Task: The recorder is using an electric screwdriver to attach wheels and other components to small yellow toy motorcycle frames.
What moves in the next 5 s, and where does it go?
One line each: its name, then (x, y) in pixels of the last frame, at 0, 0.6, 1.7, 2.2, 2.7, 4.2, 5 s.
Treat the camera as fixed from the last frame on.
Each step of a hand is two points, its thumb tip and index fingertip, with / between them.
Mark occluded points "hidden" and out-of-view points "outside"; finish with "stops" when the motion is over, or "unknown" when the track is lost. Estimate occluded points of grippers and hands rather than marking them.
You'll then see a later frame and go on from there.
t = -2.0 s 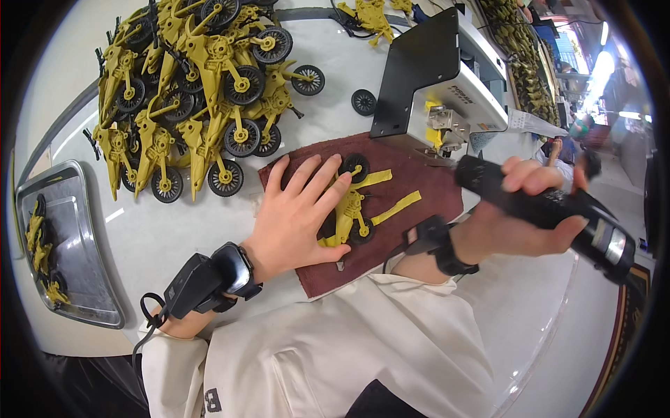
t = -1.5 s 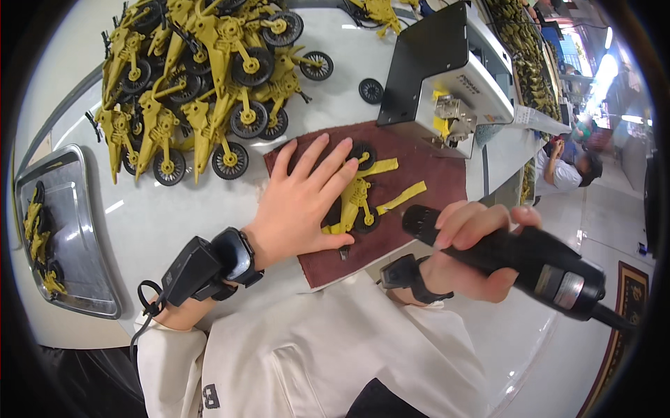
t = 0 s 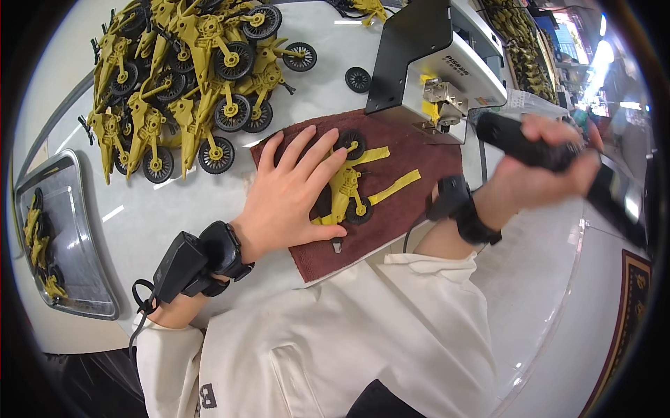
black electric screwdriver: (560, 165) (453, 291) (525, 236) (502, 236) (560, 174) (499, 209) (500, 219)
yellow toy motorcycle: (342, 186) (340, 190) (119, 215) (48, 238) stops
yellow toy motorcycle: (106, 132) (106, 132) (106, 132) (115, 123) (273, 206) (346, 182) (344, 184)
left hand: (340, 227)/(341, 153) (331, 224)/(342, 153) (133, 259)/(87, 218) (119, 168)/(107, 96) (229, 212)/(209, 149) (337, 224)/(345, 152) (335, 228)/(341, 148)
right hand: (590, 155)/(577, 117) (399, 330)/(456, 246) (558, 277)/(562, 186) (530, 269)/(535, 182) (598, 204)/(585, 138) (499, 274)/(483, 149) (520, 309)/(527, 168)

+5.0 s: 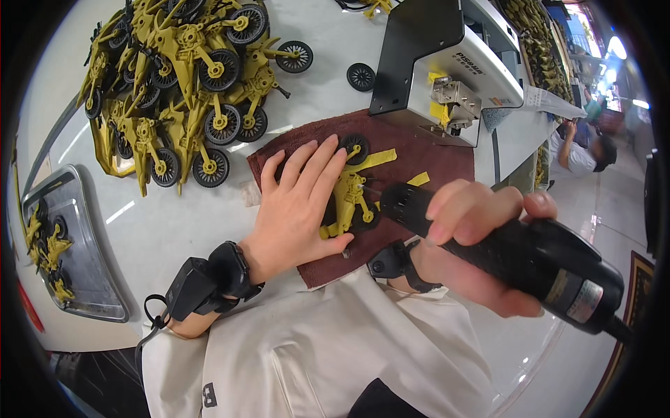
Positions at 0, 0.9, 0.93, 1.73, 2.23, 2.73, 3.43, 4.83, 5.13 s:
black electric screwdriver: (508, 251) (565, 162) (564, 160) (500, 147) (563, 164) (571, 151) (495, 277) (476, 304) (467, 301)
right hand: (517, 341)/(543, 200) (613, 244)/(598, 136) (617, 221)/(593, 124) (530, 184)/(468, 82) (618, 206)/(586, 119) (618, 178)/(577, 103) (484, 341)/(511, 228) (463, 369)/(502, 264) (455, 368)/(497, 261)

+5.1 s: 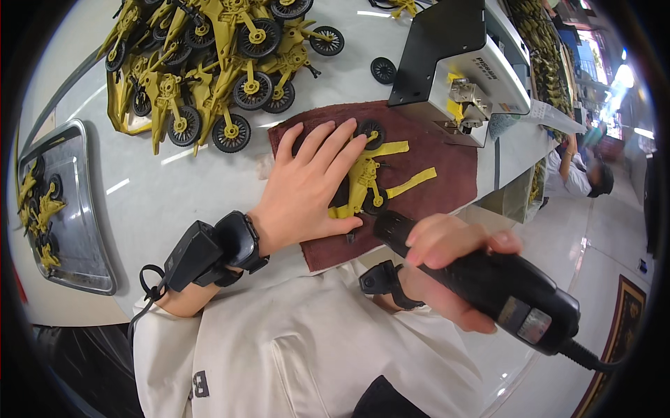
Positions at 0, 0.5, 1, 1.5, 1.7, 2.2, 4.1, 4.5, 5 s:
black electric screwdriver: (482, 277) (472, 276) (531, 227) (501, 170) (541, 218) (576, 170) (518, 212) (509, 205) (526, 212)
yellow toy motorcycle: (362, 176) (358, 169) (206, 198) (55, 208) stops
yellow toy motorcycle: (164, 96) (164, 96) (164, 96) (164, 96) (129, 116) (355, 187) (360, 170) stops
left hand: (350, 219)/(363, 138) (347, 209)/(357, 134) (213, 239)/(161, 163) (183, 148)/(180, 59) (134, 135)/(132, 67) (353, 231)/(373, 151) (351, 215)/(361, 133) (349, 217)/(363, 133) (350, 210)/(361, 134)
right hand: (467, 349)/(510, 237) (431, 337)/(451, 221) (567, 266)/(562, 199) (486, 159)/(510, 131) (561, 230)/(562, 182) (578, 154)/(575, 125) (507, 286)/(536, 149) (494, 274)/(532, 147) (536, 287)/(552, 169)

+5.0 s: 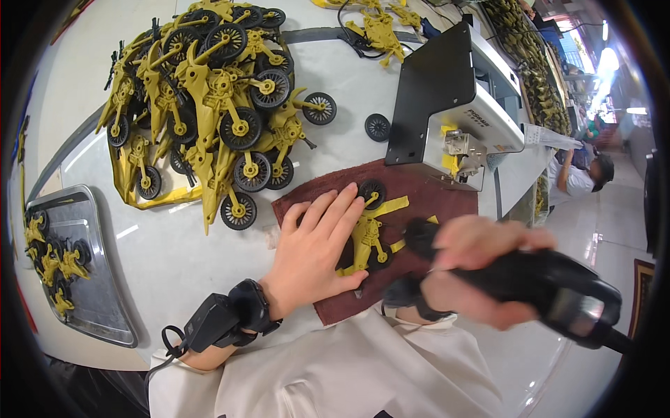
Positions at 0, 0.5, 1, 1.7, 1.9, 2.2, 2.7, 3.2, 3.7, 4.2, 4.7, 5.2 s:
black electric screwdriver: (513, 277) (539, 246) (505, 204) (565, 226) (560, 189) (512, 296) (488, 317) (488, 301) (556, 197) (478, 341) (453, 341) (532, 270)
yellow toy motorcycle: (364, 232) (365, 233) (364, 234) (364, 234) (368, 236) (365, 235) (365, 236) (365, 236) (367, 237) (363, 239) (359, 242) (105, 281)
right hand: (523, 339)/(540, 233) (563, 284)/(554, 187) (534, 221)/(501, 142) (610, 262)/(604, 190) (599, 193)/(578, 149) (518, 354)/(547, 245) (466, 366)/(523, 280) (460, 342)/(496, 263) (604, 202)/(582, 154) (477, 394)/(511, 299) (410, 370)/(447, 295) (564, 291)/(558, 230)

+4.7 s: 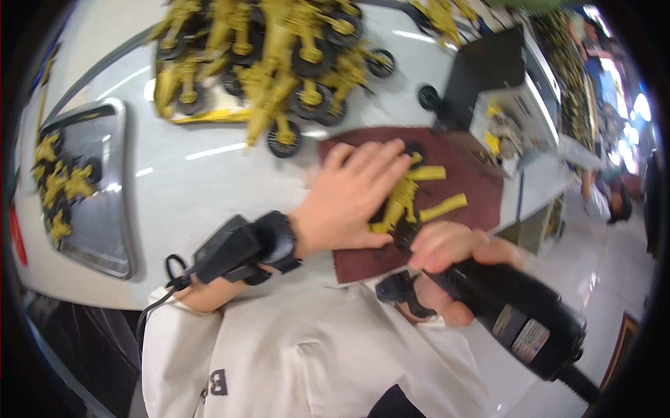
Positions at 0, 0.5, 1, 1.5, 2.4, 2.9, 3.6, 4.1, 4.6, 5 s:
black electric screwdriver: (492, 298) (550, 264) (538, 257) (605, 192) (540, 257) (533, 234) (576, 242) (552, 251) (536, 217) (571, 243)
yellow toy motorcycle: (400, 199) (121, 183) (61, 156) hidden hidden hidden hidden hidden hidden hidden
yellow toy motorcycle: (283, 26) (283, 26) (283, 26) (304, 12) (405, 196) (405, 198) (404, 197) (404, 195) (398, 200) (403, 196)
left hand: (379, 230)/(410, 158) (164, 214)/(94, 165) (286, 62)/outside (276, 37)/outside (387, 236)/(412, 164) (383, 232)/(413, 167) (384, 231)/(414, 165) (383, 233)/(409, 157) (383, 228)/(410, 158) (381, 232)/(409, 162)
right hand: (442, 330)/(494, 247) (576, 290)/(577, 233) (563, 284)/(559, 216) (615, 174)/(608, 150) (558, 321)/(578, 220) (529, 276)/(547, 181) (606, 299)/(616, 217) (574, 300)/(583, 198) (502, 262)/(514, 149) (600, 300)/(611, 209)

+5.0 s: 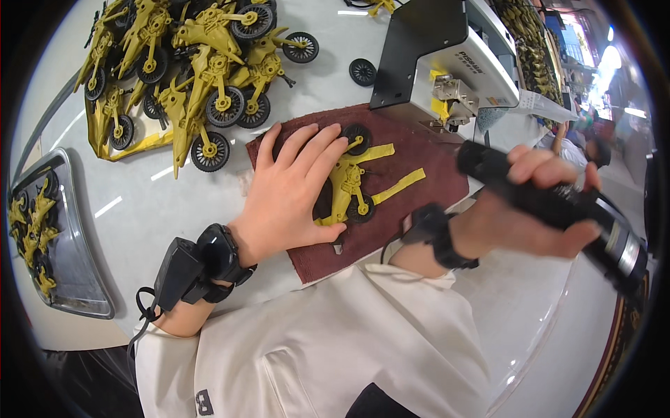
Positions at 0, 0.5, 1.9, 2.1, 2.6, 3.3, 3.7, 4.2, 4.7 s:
black electric screwdriver: (550, 204) (539, 205) (493, 116) (508, 194) (558, 154) (485, 262) (480, 261) (563, 138) (465, 301)
right hand: (594, 268)/(593, 159) (573, 257)/(560, 146) (521, 125)/(484, 62) (534, 203)/(507, 81) (598, 164)/(572, 111) (468, 305)/(502, 197) (468, 308)/(476, 205) (592, 122)/(570, 94) (422, 358)/(478, 253)

